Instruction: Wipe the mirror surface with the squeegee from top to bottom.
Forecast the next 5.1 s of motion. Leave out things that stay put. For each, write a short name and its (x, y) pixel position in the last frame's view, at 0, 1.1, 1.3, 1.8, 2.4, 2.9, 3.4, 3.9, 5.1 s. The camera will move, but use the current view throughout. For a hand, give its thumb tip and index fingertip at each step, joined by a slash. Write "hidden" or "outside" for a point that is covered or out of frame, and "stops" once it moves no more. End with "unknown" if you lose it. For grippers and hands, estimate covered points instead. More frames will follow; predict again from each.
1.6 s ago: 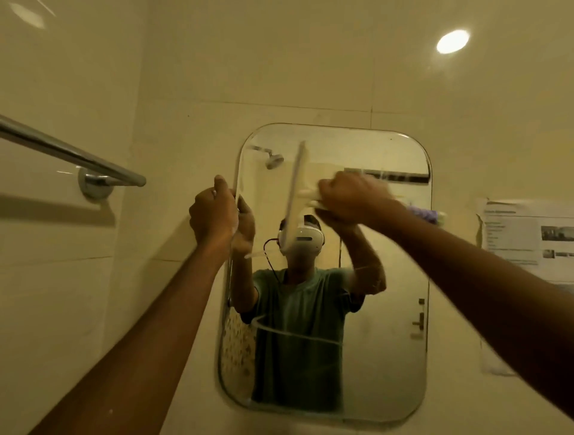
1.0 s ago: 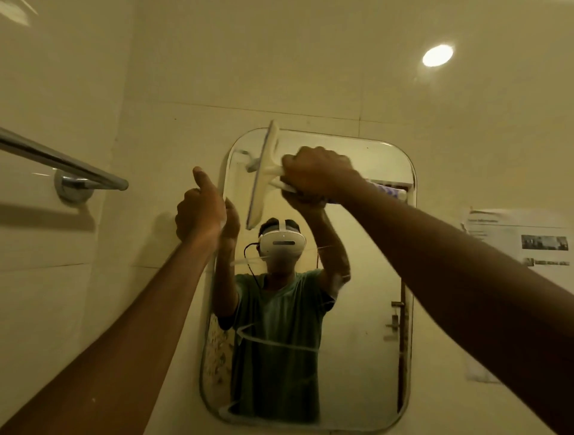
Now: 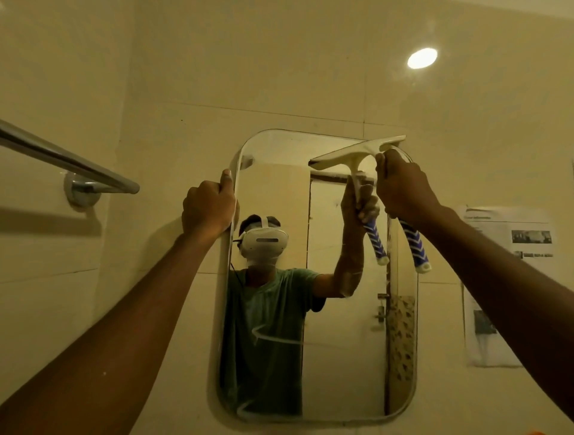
white squeegee with blue striped handle: (393, 178) (420, 236) (416, 188) (413, 182) (374, 176) (346, 270) (327, 248) (316, 202) (377, 277)
left hand: (225, 168)/(228, 201) (227, 177)/(226, 204) (228, 179)/(224, 203) (226, 180)/(224, 207) (224, 183)/(227, 213) (224, 185)/(228, 214) (224, 184)/(227, 214) (210, 177)/(226, 215) (215, 194)/(225, 220)
right hand: (376, 159)/(376, 164) (398, 197)/(395, 223) (401, 155)/(398, 171) (402, 154)/(400, 168) (364, 148)/(360, 160) (331, 222)/(328, 246) (307, 209)/(307, 230) (294, 162)/(298, 183) (365, 236)/(358, 265)

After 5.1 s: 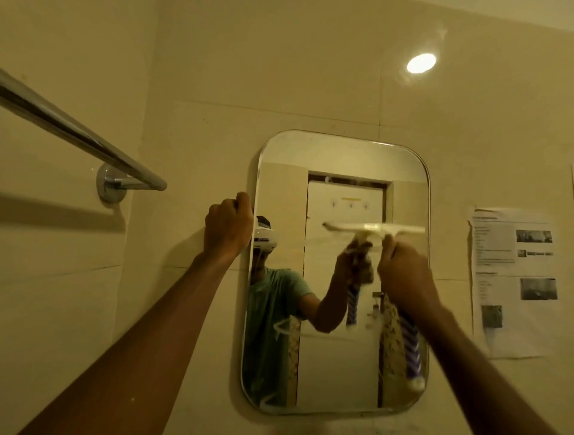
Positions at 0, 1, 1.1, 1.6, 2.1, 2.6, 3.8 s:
white squeegee with blue striped handle: (397, 274) (376, 197) (365, 202) (349, 221) (338, 265) (309, 348) (403, 346)
left hand: (239, 192)/(246, 217) (241, 198)/(250, 218) (238, 199)/(247, 221) (234, 201)/(249, 220) (231, 200)/(250, 221) (231, 198)/(251, 220) (243, 249)/(246, 280)
right hand: (386, 234)/(377, 262) (362, 164)/(359, 183) (350, 167)/(352, 176) (335, 177)/(333, 202) (328, 217)/(319, 246) (293, 314)/(290, 329) (391, 297)/(381, 325)

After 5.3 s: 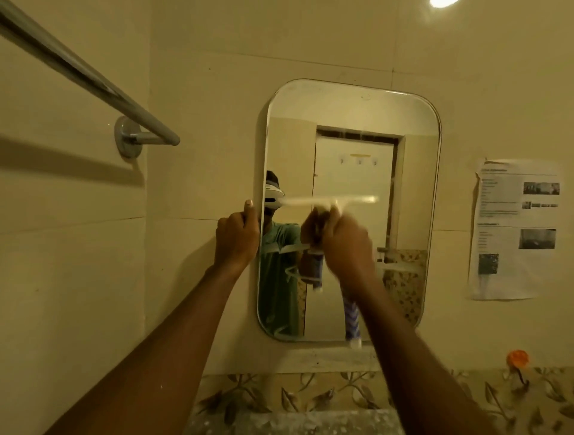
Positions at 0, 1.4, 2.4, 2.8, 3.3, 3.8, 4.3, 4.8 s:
white squeegee with blue striped handle: (342, 244) (401, 272) (385, 300) (343, 345) (382, 356) (397, 359) (372, 367) (340, 337)
left hand: (248, 198)/(260, 231) (254, 210)/(258, 236) (251, 220)/(258, 250) (249, 220)/(257, 249) (248, 233)/(257, 260) (247, 244)/(256, 272) stops
right hand: (329, 209)/(323, 226) (398, 232)/(385, 260) (382, 264)/(369, 286) (336, 310)/(325, 326) (378, 319)/(367, 342) (399, 326)/(383, 347) (368, 330)/(356, 354) (335, 296)/(323, 323)

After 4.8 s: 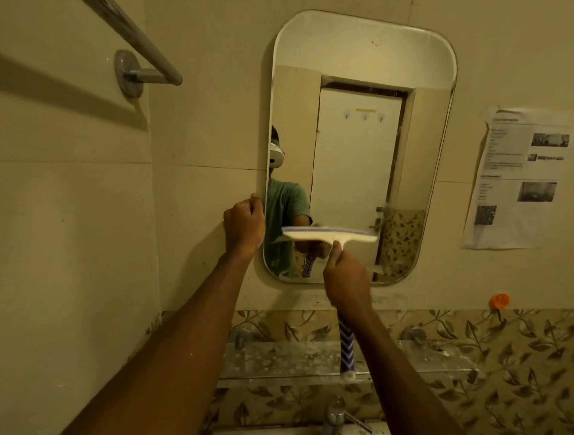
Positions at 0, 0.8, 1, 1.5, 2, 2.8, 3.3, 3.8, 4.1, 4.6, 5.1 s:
white squeegee with blue striped handle: (341, 276) (332, 272) (323, 287) (364, 288) (398, 297) (371, 254) (363, 248) (330, 296) (312, 295) (354, 298) (359, 296)
left hand: (253, 192)/(263, 218) (253, 192)/(262, 216) (253, 191)/(262, 216) (253, 194)/(263, 218) (252, 196)/(263, 217) (252, 196)/(263, 221) (252, 196)/(262, 221) (253, 203)/(261, 223) (251, 203)/(261, 222) (251, 204)/(264, 225) (250, 210)/(261, 228)
right hand: (337, 241)/(325, 265) (328, 238)/(319, 260) (315, 254)/(307, 271) (365, 256)/(353, 279) (398, 266)/(386, 286) (369, 218)/(358, 240) (360, 213)/(349, 237) (314, 294)/(312, 302) (282, 292)/(296, 293) (333, 287)/(345, 305) (340, 282)/(352, 302)

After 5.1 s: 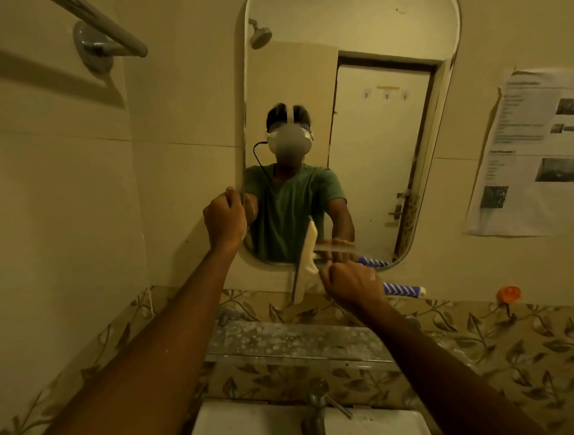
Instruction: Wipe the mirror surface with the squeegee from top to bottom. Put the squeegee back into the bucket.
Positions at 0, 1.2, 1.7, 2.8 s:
white squeegee with blue striped handle: (341, 280) (505, 359) outside outside
left hand: (227, 188)/(241, 207) (401, 310)/(386, 288) outside outside
right hand: (322, 265)/(333, 286) (487, 322)/(489, 343) outside outside

